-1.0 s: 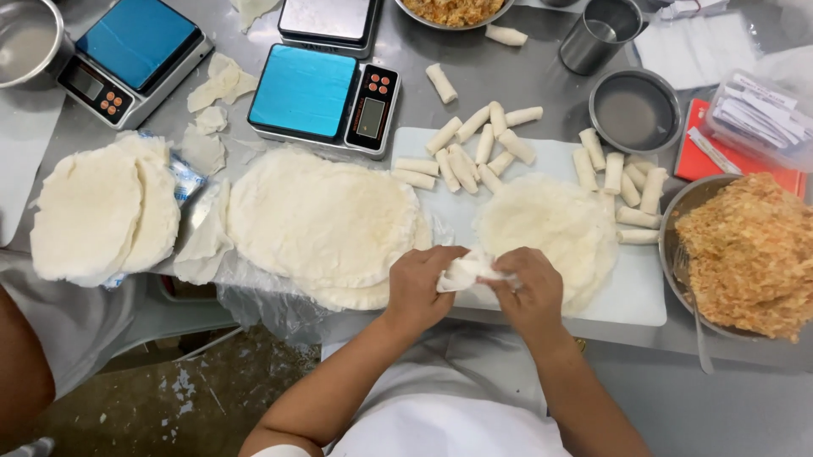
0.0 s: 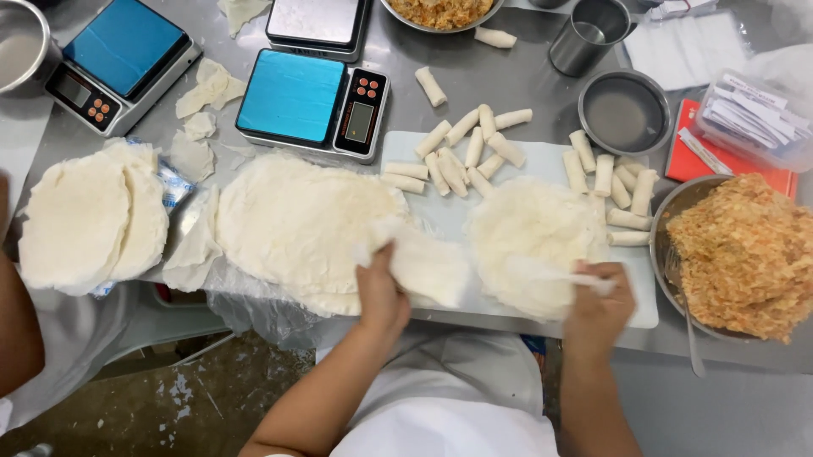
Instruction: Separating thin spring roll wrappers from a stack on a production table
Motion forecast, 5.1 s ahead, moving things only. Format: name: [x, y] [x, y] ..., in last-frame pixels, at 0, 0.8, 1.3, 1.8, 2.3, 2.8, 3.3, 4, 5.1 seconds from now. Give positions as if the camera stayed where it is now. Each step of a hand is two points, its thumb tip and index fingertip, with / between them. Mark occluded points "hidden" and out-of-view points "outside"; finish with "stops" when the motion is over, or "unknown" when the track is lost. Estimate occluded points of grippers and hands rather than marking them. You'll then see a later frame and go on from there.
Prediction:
thin spring roll wrapper: [419, 261] [389, 234] [403, 262] [425, 287] [466, 253] [476, 274] [471, 295] [472, 296] [413, 277]
thin spring roll wrapper: [544, 279] [533, 245] [529, 232] stops
thin spring roll wrapper: hidden hidden hidden hidden hidden hidden hidden [486, 286] [556, 277]
left hand: [395, 239]/[381, 239] [344, 252]/[335, 235] [384, 265]/[370, 253] [421, 279]/[408, 245] [414, 289]/[411, 278] [487, 293]/[497, 242] [465, 285]/[453, 240] [454, 283]/[465, 259] [352, 234]/[348, 252]
right hand: [582, 263]/[591, 279] [590, 252]/[608, 223] [431, 251]/[441, 238] [438, 269]/[425, 253] [494, 241]/[519, 225] [494, 301]/[522, 214] [473, 299]/[491, 253] [480, 280]/[490, 266] [633, 257]/[642, 268]

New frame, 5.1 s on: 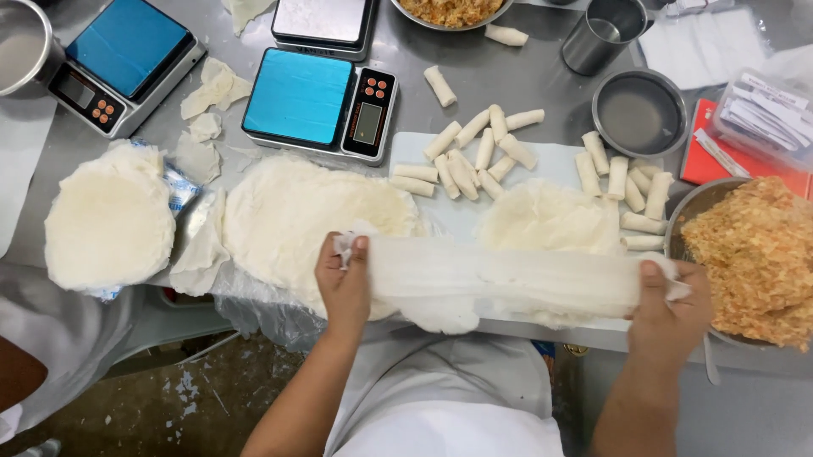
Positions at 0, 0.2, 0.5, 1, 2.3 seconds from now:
thin spring roll wrapper: [426, 282] [352, 259] [372, 278] [475, 299] [426, 244]
thin spring roll wrapper: [572, 282] [687, 285] [623, 252] [547, 238] [547, 238]
left hand: [364, 238]/[360, 256] [287, 225]/[288, 226] [347, 250]/[351, 219] [471, 305]/[472, 266] [379, 253]/[374, 279]
right hand: [650, 262]/[659, 272] [770, 278]/[799, 287] [683, 253]/[673, 202] [512, 291]/[523, 254] [468, 260]/[490, 229]

